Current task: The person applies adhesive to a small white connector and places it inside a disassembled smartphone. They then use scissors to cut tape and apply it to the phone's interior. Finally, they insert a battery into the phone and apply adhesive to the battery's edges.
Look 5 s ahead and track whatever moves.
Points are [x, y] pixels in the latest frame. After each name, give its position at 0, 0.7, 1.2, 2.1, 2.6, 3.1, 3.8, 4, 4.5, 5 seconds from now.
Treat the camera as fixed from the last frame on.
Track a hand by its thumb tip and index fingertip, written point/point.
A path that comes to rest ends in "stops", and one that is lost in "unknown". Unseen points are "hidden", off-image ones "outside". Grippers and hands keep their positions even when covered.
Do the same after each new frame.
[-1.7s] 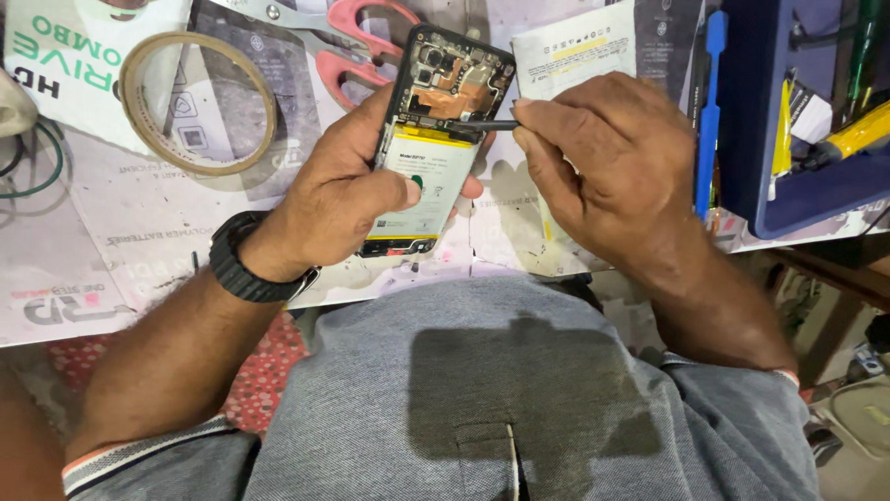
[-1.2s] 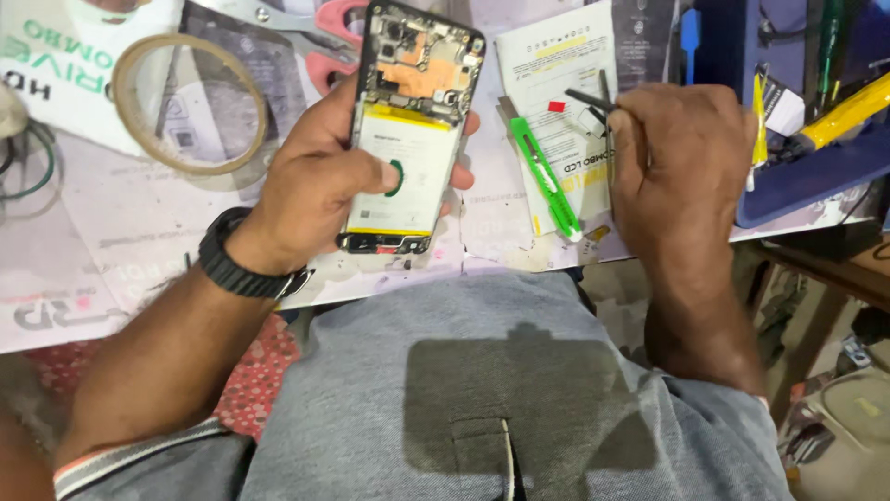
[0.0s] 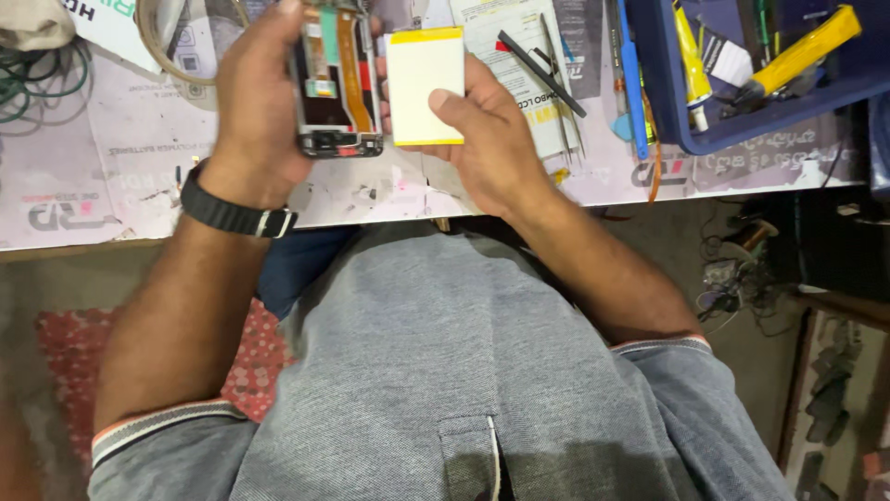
disassembled smartphone: [335, 56] [333, 76] [340, 85] [353, 101] [340, 78] [337, 85] [337, 85] [337, 85] [337, 85] [261, 68]
white battery with yellow edges: [426, 86] [472, 57] [430, 81] [472, 92] [446, 92] [451, 110] [395, 119] stops
yellow and white adhesive tube: [691, 58] [691, 58] [691, 58] [691, 58] [691, 58] [691, 58] [691, 58] [691, 58] [714, 41] [438, 60]
small white tube cap: [699, 121] [699, 121] [699, 121] [699, 121] [699, 121] [699, 121] [699, 121] [699, 121] [709, 94] [375, 124]
left hand: [288, 2]/[348, 11] [301, 57]/[307, 57] unknown
right hand: [437, 99]/[413, 55] [493, 56]/[482, 28] [461, 85]/[454, 66] [500, 95]/[489, 75] [473, 101]/[471, 81] [479, 112]/[495, 57] [594, 121]/[610, 96] [712, 53]/[734, 45] [713, 31]/[726, 24] [441, 68]/[429, 46]

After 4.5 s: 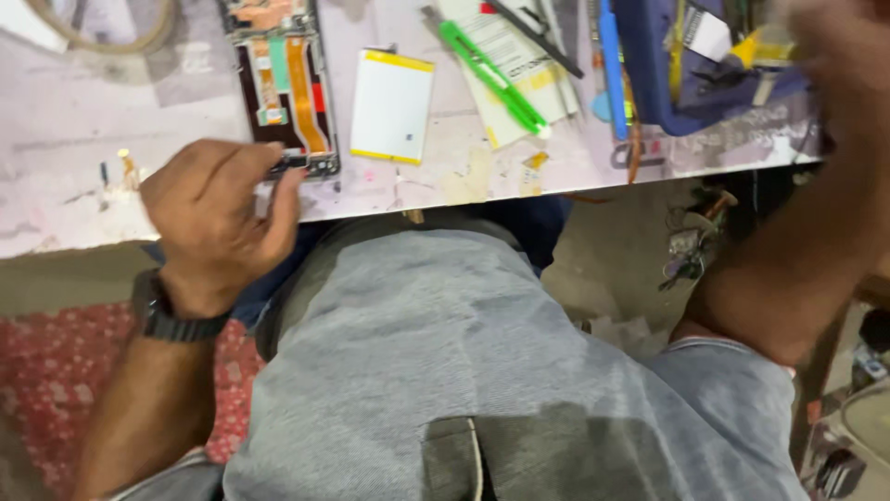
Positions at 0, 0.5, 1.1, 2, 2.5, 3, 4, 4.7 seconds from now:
disassembled smartphone: [281, 72] [268, 62] [244, 87] stops
yellow and white adhesive tube: [779, 31] [465, 58] [471, 78] [545, 91] [656, 84] [618, 101] [440, 41] [440, 50]
small white tube cap: [763, 89] [394, 127] [382, 141] [404, 102] [416, 79] [460, 109] hidden hidden
left hand: [299, 166]/[276, 150] [336, 155]/[331, 127] [397, 161]/[371, 130] [431, 86]/[413, 108] [438, 102]/[422, 88] [422, 146]/[367, 93] [368, 162]/[354, 139] [380, 166]/[360, 136]
right hand: [773, 17]/[786, 7] [471, 62]/[456, 35] [477, 92]/[479, 49] [523, 98]/[537, 45] [629, 86]/[636, 42] [603, 101]/[608, 60] [455, 58]/[478, 30] [445, 71]/[471, 43]

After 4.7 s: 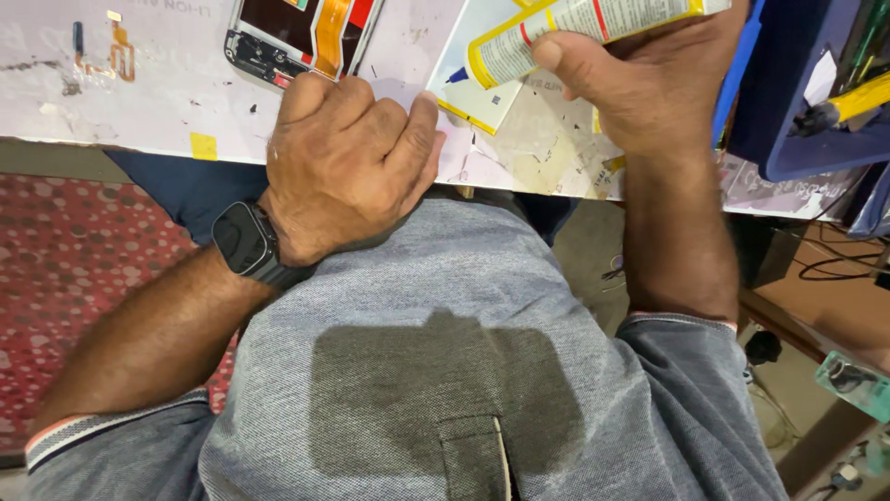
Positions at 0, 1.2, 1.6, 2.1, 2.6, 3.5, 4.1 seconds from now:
yellow and white adhesive tube: [591, 25] [585, 14] [584, 30] [579, 32] [574, 37] [572, 41] [585, 25]
left hand: [441, 136]/[431, 95] [446, 151]/[439, 113] [438, 150]/[434, 110] [436, 152]/[434, 111] [434, 151]/[431, 111] stops
right hand: [546, 35]/[588, 9] [538, 48]/outside [538, 53]/[569, 22] [540, 53]/[573, 22] [529, 64]/[555, 35] [526, 70]/[560, 26] [546, 45]/[583, 11]

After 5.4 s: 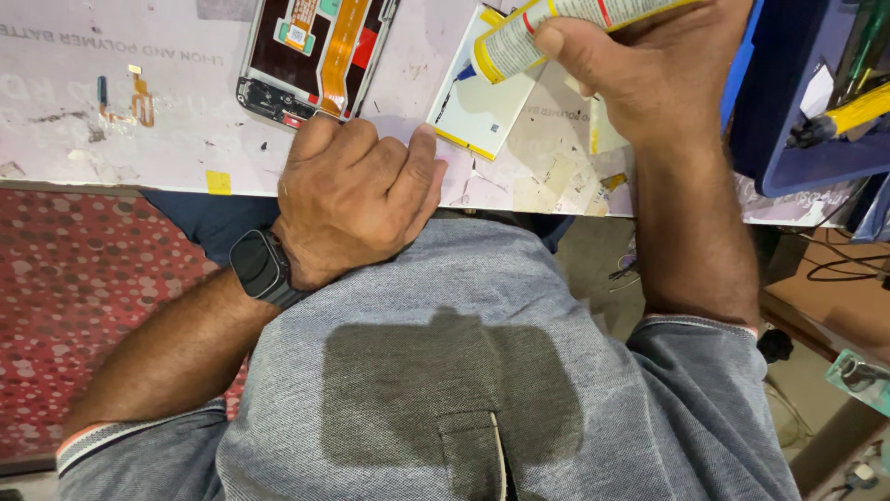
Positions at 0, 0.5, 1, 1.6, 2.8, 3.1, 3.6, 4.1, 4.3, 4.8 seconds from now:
yellow and white adhesive tube: [584, 14] [581, 17] [565, 12] [572, 10] outside outside outside outside outside outside
right hand: [555, 29]/[585, 12] [544, 35]/[571, 13] [561, 10]/[587, 2] [559, 17]/[589, 12] outside [561, 9]/outside outside outside outside outside

